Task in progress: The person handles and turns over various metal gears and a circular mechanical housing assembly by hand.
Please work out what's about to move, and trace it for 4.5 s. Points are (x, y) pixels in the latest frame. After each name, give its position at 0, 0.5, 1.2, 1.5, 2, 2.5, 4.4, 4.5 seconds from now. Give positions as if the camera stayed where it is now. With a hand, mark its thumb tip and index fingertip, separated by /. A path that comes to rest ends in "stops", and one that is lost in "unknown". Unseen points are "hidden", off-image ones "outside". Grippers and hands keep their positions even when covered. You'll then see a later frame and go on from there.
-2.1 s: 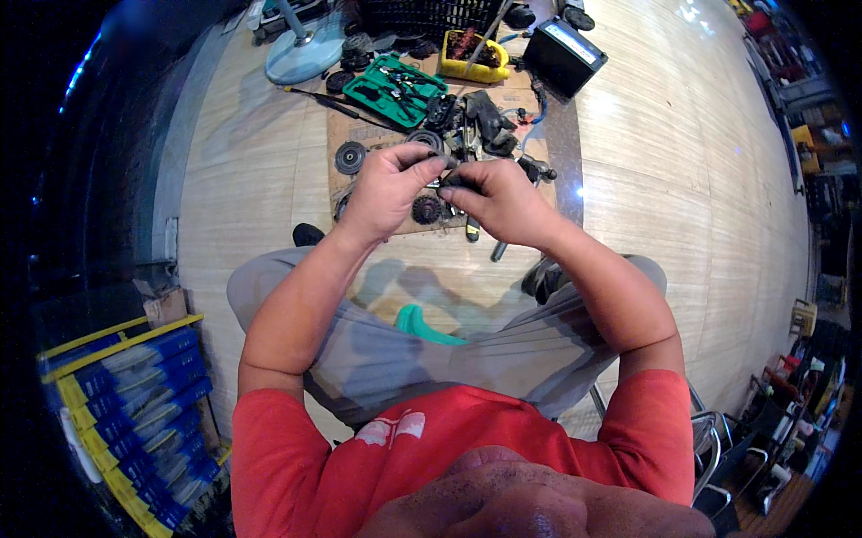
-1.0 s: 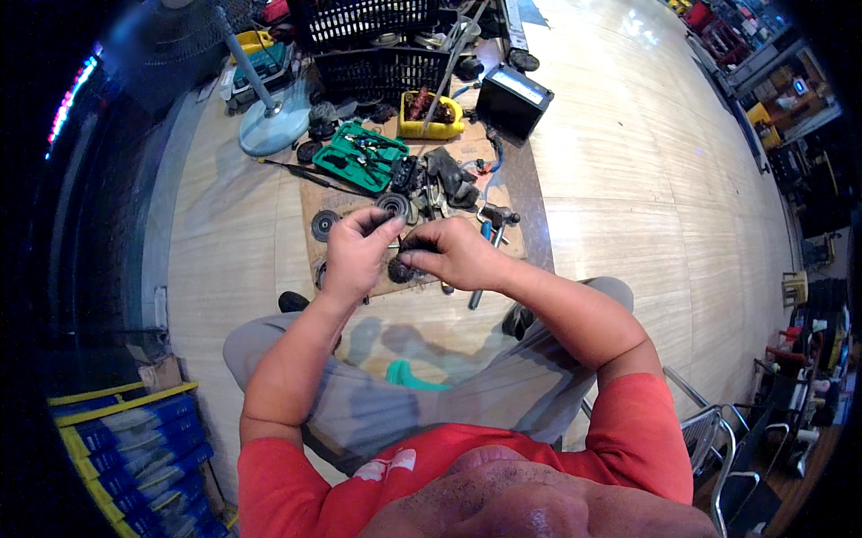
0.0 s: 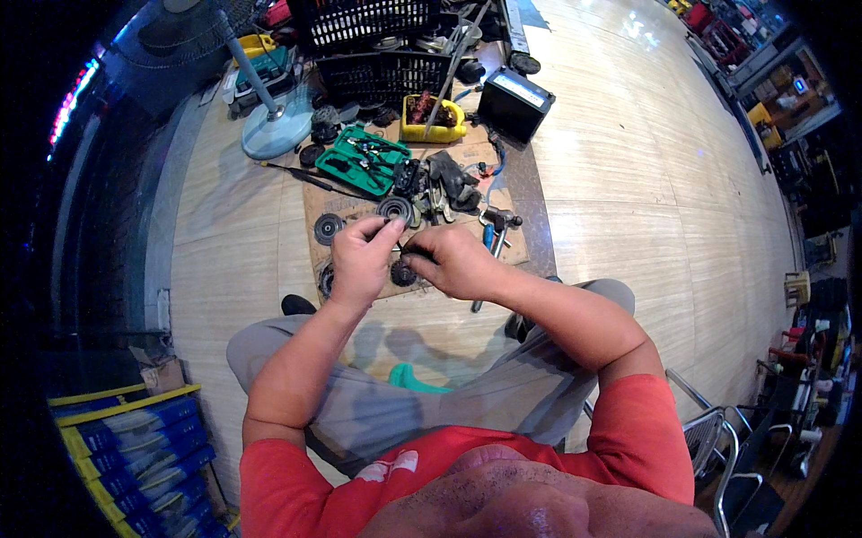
left hand: (398, 223)/(399, 234) (399, 226)/(410, 222) (400, 227)/(402, 226) (402, 229)/(413, 223) (402, 229)/(398, 236) (403, 227)/(414, 220) (407, 231)/(406, 231) (408, 232)/(407, 232)

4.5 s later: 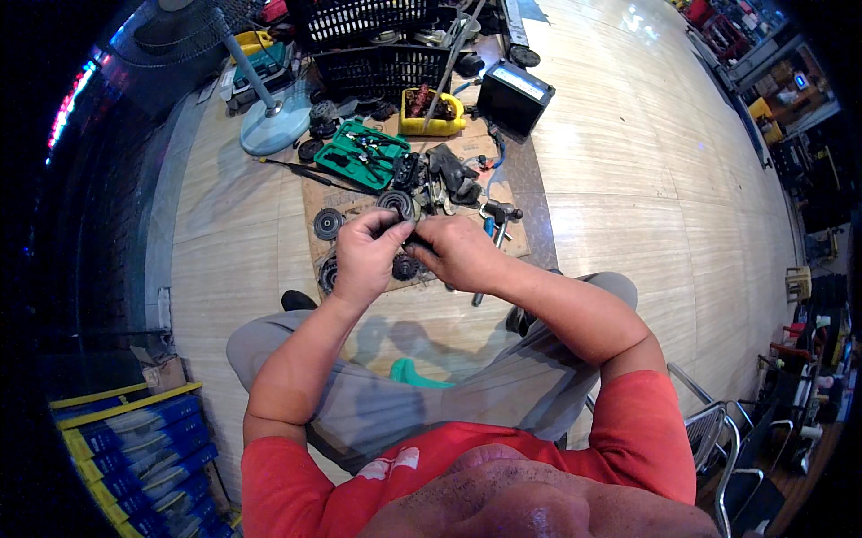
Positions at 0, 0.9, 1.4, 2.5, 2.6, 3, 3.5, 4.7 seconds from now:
short thin twisted copper wire: (405, 239) (406, 238) (407, 242) (412, 225) stops
right hand: (411, 255)/(423, 243) (413, 254)/(419, 244) (412, 257)/(420, 247) (418, 230)/(428, 225) (418, 231)/(426, 225) (420, 234)/(418, 225) (417, 225)/(416, 221) (424, 241)/(417, 223)

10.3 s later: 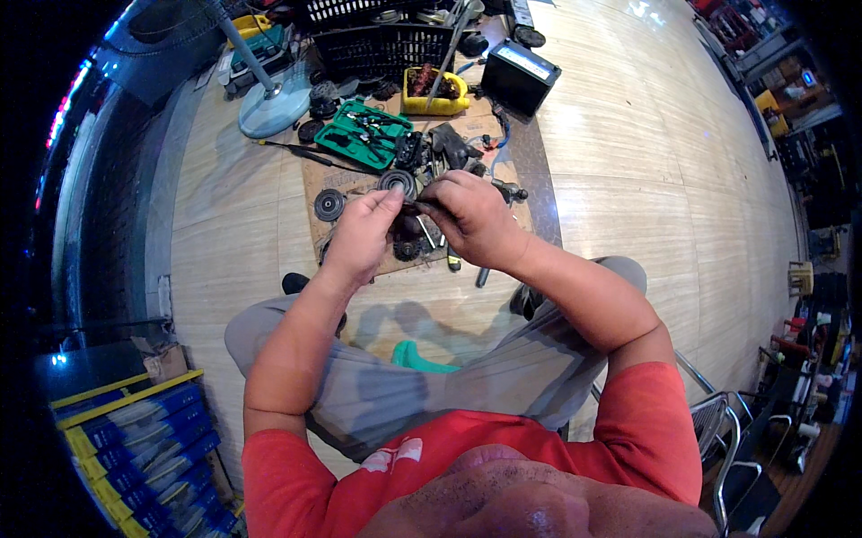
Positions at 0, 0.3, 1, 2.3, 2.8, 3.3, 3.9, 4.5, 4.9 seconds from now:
short thin twisted copper wire: (409, 203) (415, 202) (428, 199) (419, 196) (411, 204) (422, 198) stops
left hand: (398, 192)/(415, 199) (407, 199)/(420, 209) (426, 204)/(428, 205) (410, 201)/(412, 201) (404, 194)/(417, 212) (415, 204)/(416, 208) (421, 198)/(427, 210) (420, 208)/(417, 204) (417, 207)/(414, 202)

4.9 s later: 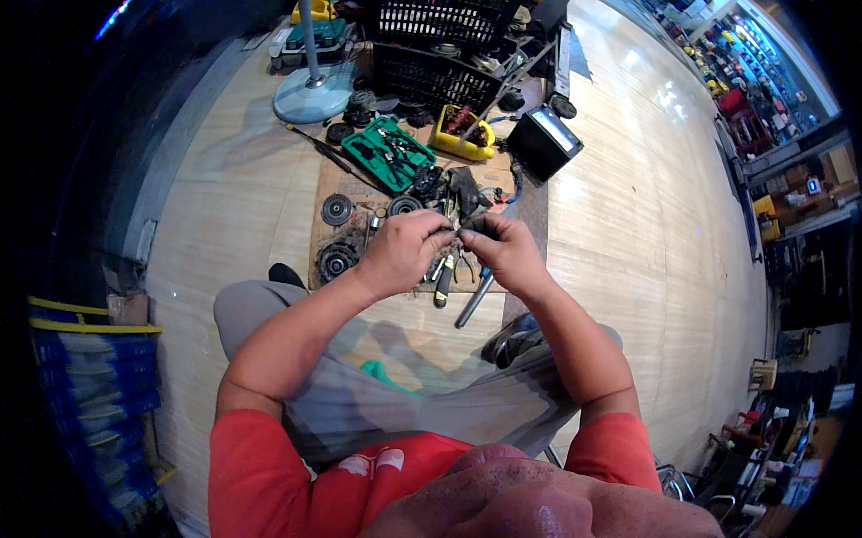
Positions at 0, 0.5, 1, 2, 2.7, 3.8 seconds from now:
short thin twisted copper wire: (457, 233) (454, 233) (454, 237) (450, 219) stops
left hand: (448, 236)/(445, 231) (445, 234)/(441, 232) (442, 236)/(443, 233) (430, 216)/(430, 210) (422, 210)/(426, 202) (421, 213)/(423, 201)
right hand: (463, 236)/(461, 237) (459, 240)/(466, 232) (458, 244)/(459, 241) (465, 230)/(466, 229) (465, 221)/(462, 232) (470, 218)/(466, 232)

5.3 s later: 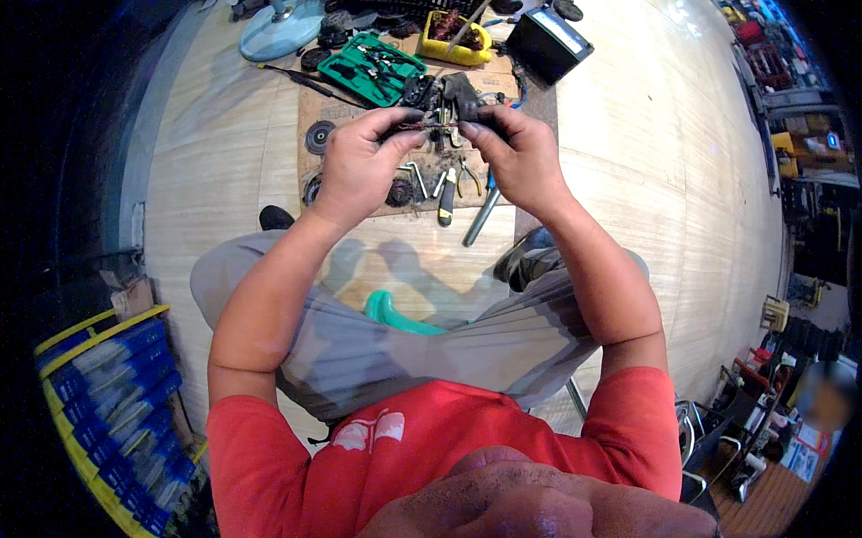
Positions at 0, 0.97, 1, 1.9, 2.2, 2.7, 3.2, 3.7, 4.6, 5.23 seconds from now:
left hand: (416, 137)/(415, 115) (413, 139)/(420, 132) (416, 141)/(420, 133) (418, 135)/(421, 129) (419, 138)/(425, 133) (415, 134)/(420, 129) (412, 138)/(417, 132) (408, 130)/(415, 124) (420, 134)/(419, 127) (416, 137)/(413, 133)
right hand: (466, 132)/(466, 122) (462, 142)/(464, 124) (462, 143)/(463, 124) (464, 148)/(469, 130) (462, 148)/(461, 133) (461, 147)/(466, 130) (462, 153)/(464, 138) (465, 145)/(471, 108) (468, 141)/(480, 132) (459, 147)/(477, 142)

